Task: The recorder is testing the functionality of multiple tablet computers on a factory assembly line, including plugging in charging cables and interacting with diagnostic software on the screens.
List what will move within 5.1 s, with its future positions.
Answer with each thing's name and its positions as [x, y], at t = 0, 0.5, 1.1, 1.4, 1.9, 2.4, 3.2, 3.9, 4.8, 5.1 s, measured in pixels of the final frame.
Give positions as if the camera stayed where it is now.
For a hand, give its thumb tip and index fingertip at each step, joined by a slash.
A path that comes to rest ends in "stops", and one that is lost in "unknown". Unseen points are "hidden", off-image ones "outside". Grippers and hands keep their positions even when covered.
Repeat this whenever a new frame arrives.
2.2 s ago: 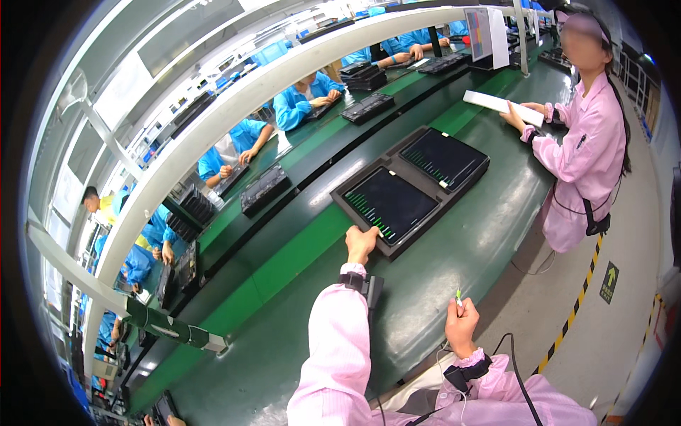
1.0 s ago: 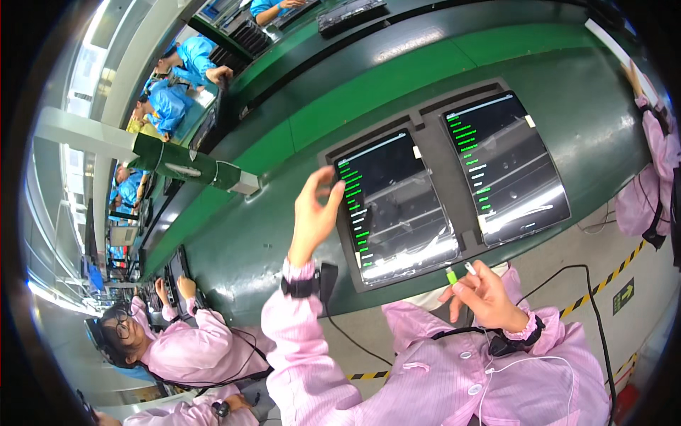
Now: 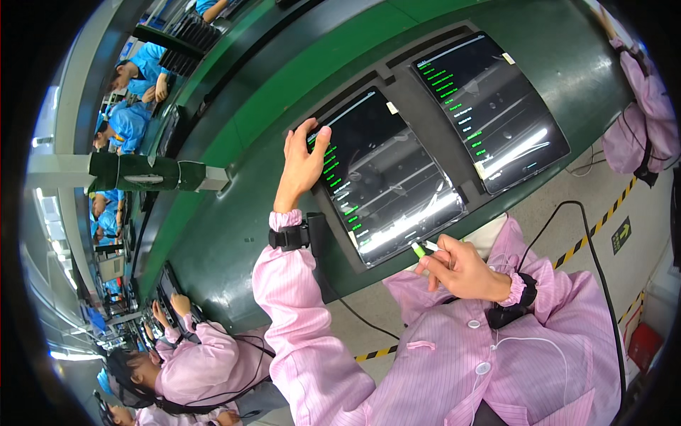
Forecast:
white earphone cable: [431, 246] [429, 245] [430, 233] [509, 188] [533, 187] [524, 184] [519, 186] [532, 183] [541, 180] [541, 179]
left hand: [326, 130]/[312, 121] [329, 135]/[312, 122] [348, 174]/[313, 122] [343, 169]/[311, 120] [418, 71]/[390, 52] unknown
right hand: [426, 262]/[447, 262] [423, 259]/[441, 261] [430, 249]/[440, 252] [505, 199]/[497, 199] [533, 196]/[532, 208] [525, 191]/[520, 206] [516, 190]/[512, 211] [548, 306]/[529, 291] [545, 307]/[533, 301] [540, 289]/[533, 283]

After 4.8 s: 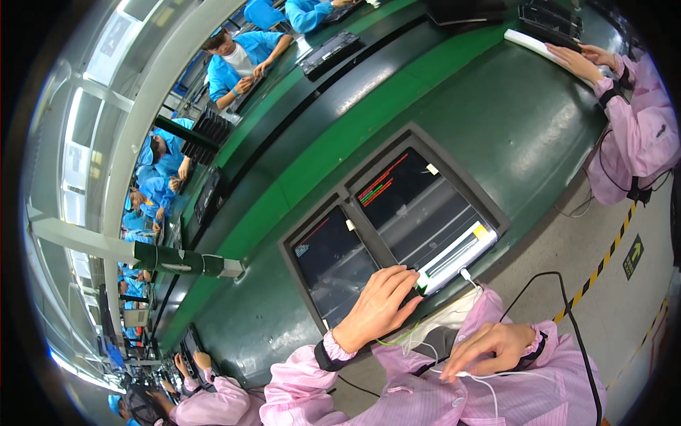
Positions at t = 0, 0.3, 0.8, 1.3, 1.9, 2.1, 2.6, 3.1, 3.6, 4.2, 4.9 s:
white earphone cable: [465, 275] [463, 275] [466, 273] [466, 275] [466, 274] [464, 274] [461, 272] [462, 274] [464, 272] [467, 273] [399, 321]
left hand: [416, 301]/[417, 275] [416, 302]/[419, 281] [421, 306]/[424, 286] [404, 280]/[397, 249] [394, 272]/[382, 240] [397, 272]/[384, 239] [402, 273]/[389, 239] [405, 274]/[392, 239] [416, 297]/[408, 267] [438, 304]/[431, 261] [361, 335]/[305, 303]
right hand: [473, 379]/[451, 376] [463, 366]/[446, 363] [468, 365]/[449, 363] [485, 274]/[484, 271] [470, 274]/[475, 280] [466, 276]/[470, 285] [461, 278]/[464, 282] [463, 280]/[465, 281] [464, 279]/[468, 282] [468, 280]/[468, 288] [399, 332]/[407, 325]

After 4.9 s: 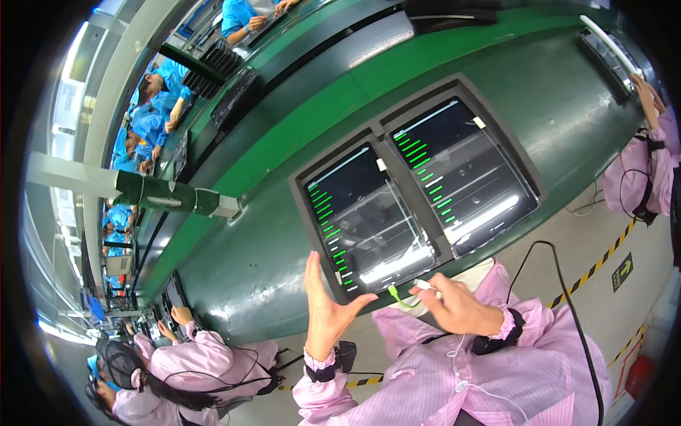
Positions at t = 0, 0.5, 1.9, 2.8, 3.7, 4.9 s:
cable with green plug: [394, 291] [395, 294] [501, 240] stops
white earphone cable: [422, 284] [401, 299] [513, 241] [477, 276] [401, 290] [397, 292]
left hand: [373, 296]/[315, 254] [379, 301]/[328, 264] [423, 137]/[395, 114] [407, 149]/[373, 115] [335, 190]/[315, 171] [340, 252]/[312, 216]
right hand: [421, 297]/[428, 290] [403, 303]/[413, 303] [501, 248]/[518, 258] [479, 281]/[487, 287] [401, 296]/[411, 309] [445, 372]/[427, 371]

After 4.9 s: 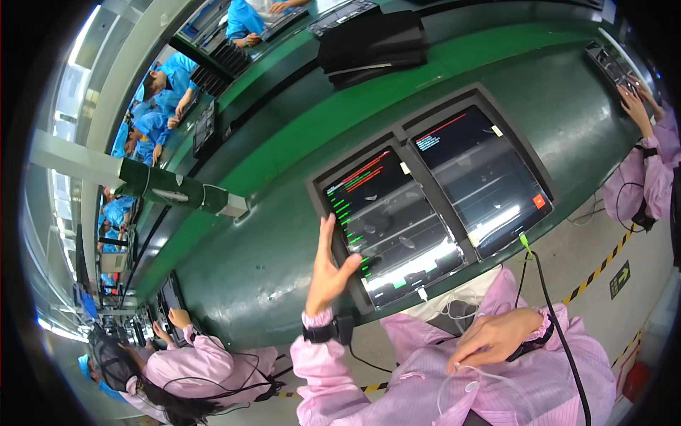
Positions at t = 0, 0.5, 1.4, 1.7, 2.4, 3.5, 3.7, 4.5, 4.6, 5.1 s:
cable with green plug: [524, 241] [524, 241] [524, 241] [524, 241] [524, 241] [524, 241] [524, 241] [523, 244] [524, 245] [578, 187]
white earphone cable: [422, 294] [423, 295] [424, 294] [424, 294] [424, 293] [423, 295] [424, 336] [531, 248] [533, 249] [583, 187]
left hand: [361, 253]/[331, 215] [380, 291]/[342, 243] [359, 247]/[334, 222] [359, 245]/[336, 222] [351, 254]/[334, 222] [403, 307]/[346, 257] [403, 305]/[351, 255] [499, 253]/[500, 204] [499, 252]/[502, 205] [440, 250]/[387, 226]
right hand: [470, 373]/[451, 374] [456, 364]/[439, 360] [453, 310]/[450, 306] [431, 305]/[435, 303] [428, 304]/[438, 307] [428, 305]/[436, 308] [435, 343]/[445, 344] [522, 255]/[533, 265] [523, 255]/[536, 264] [579, 190]/[575, 199]

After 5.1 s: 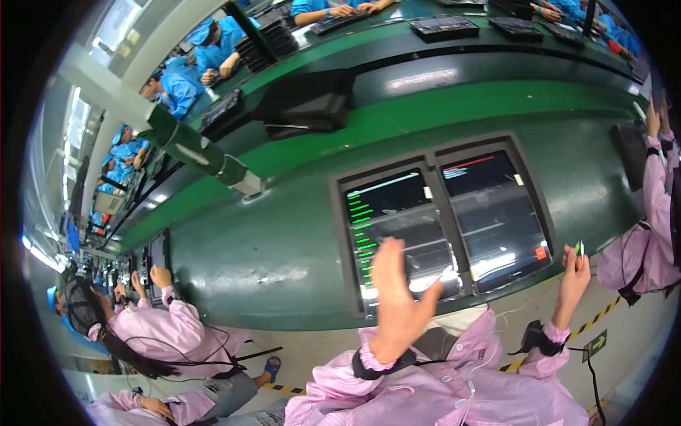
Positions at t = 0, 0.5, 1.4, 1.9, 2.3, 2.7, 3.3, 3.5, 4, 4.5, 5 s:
black foam tray with two tablets: [447, 222] [349, 252] [215, 268] stops
cable with green plug: [578, 248] [491, 257] [479, 248] [472, 249] stops
white earphone cable: [582, 249] [495, 256] [491, 244] [478, 252] [474, 251] stops
left hand: [441, 275]/[399, 241] [265, 297]/[269, 300] [425, 206]/[426, 199] [467, 216]/[476, 214] [464, 217]/[472, 214] stops
right hand: [577, 252]/[572, 259] [488, 261]/[500, 277] [477, 249]/[483, 262] [468, 253]/[474, 266] [465, 252]/[473, 268] [465, 255]/[470, 270] [466, 253]/[476, 269] [466, 254]/[476, 270] [465, 254]/[477, 270] [464, 259]/[475, 271] [466, 262]/[477, 271]

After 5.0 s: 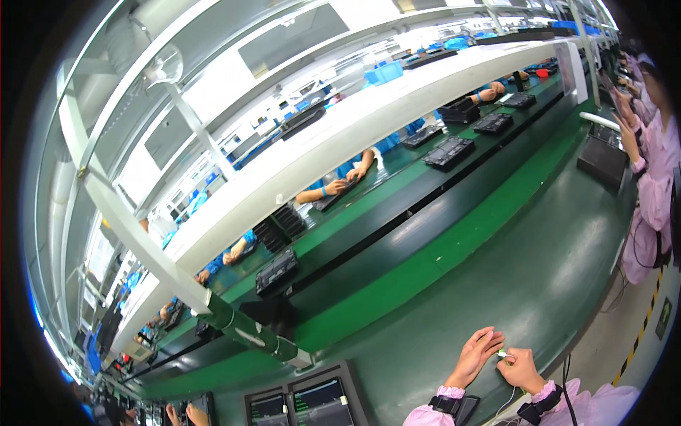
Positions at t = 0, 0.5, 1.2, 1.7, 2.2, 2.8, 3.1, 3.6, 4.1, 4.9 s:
cable with green plug: [501, 351] [505, 348] [499, 358] [490, 363] [523, 345] [522, 338] [525, 338] [532, 335] [532, 338] [529, 342]
white earphone cable: [503, 355] [507, 351] [500, 364] [490, 368] [522, 351] [524, 344] [530, 341] [535, 333] [535, 336] [533, 347]
left hand: [488, 333]/[493, 328] [490, 330]/[495, 325] [477, 336]/[482, 328] [461, 341]/[465, 334] [483, 341]/[489, 337] [488, 338]/[492, 333] [489, 335]/[493, 329] [494, 330]/[499, 325] [494, 329]/[497, 320] [539, 384]/[548, 367]
right hand: [503, 362]/[514, 363] [504, 359]/[515, 361] [500, 366]/[512, 367] [493, 369]/[504, 370] [522, 355]/[529, 360] [520, 347]/[532, 354] [523, 346]/[535, 351] [530, 340]/[540, 343] [531, 344]/[541, 347] [528, 349]/[541, 357]

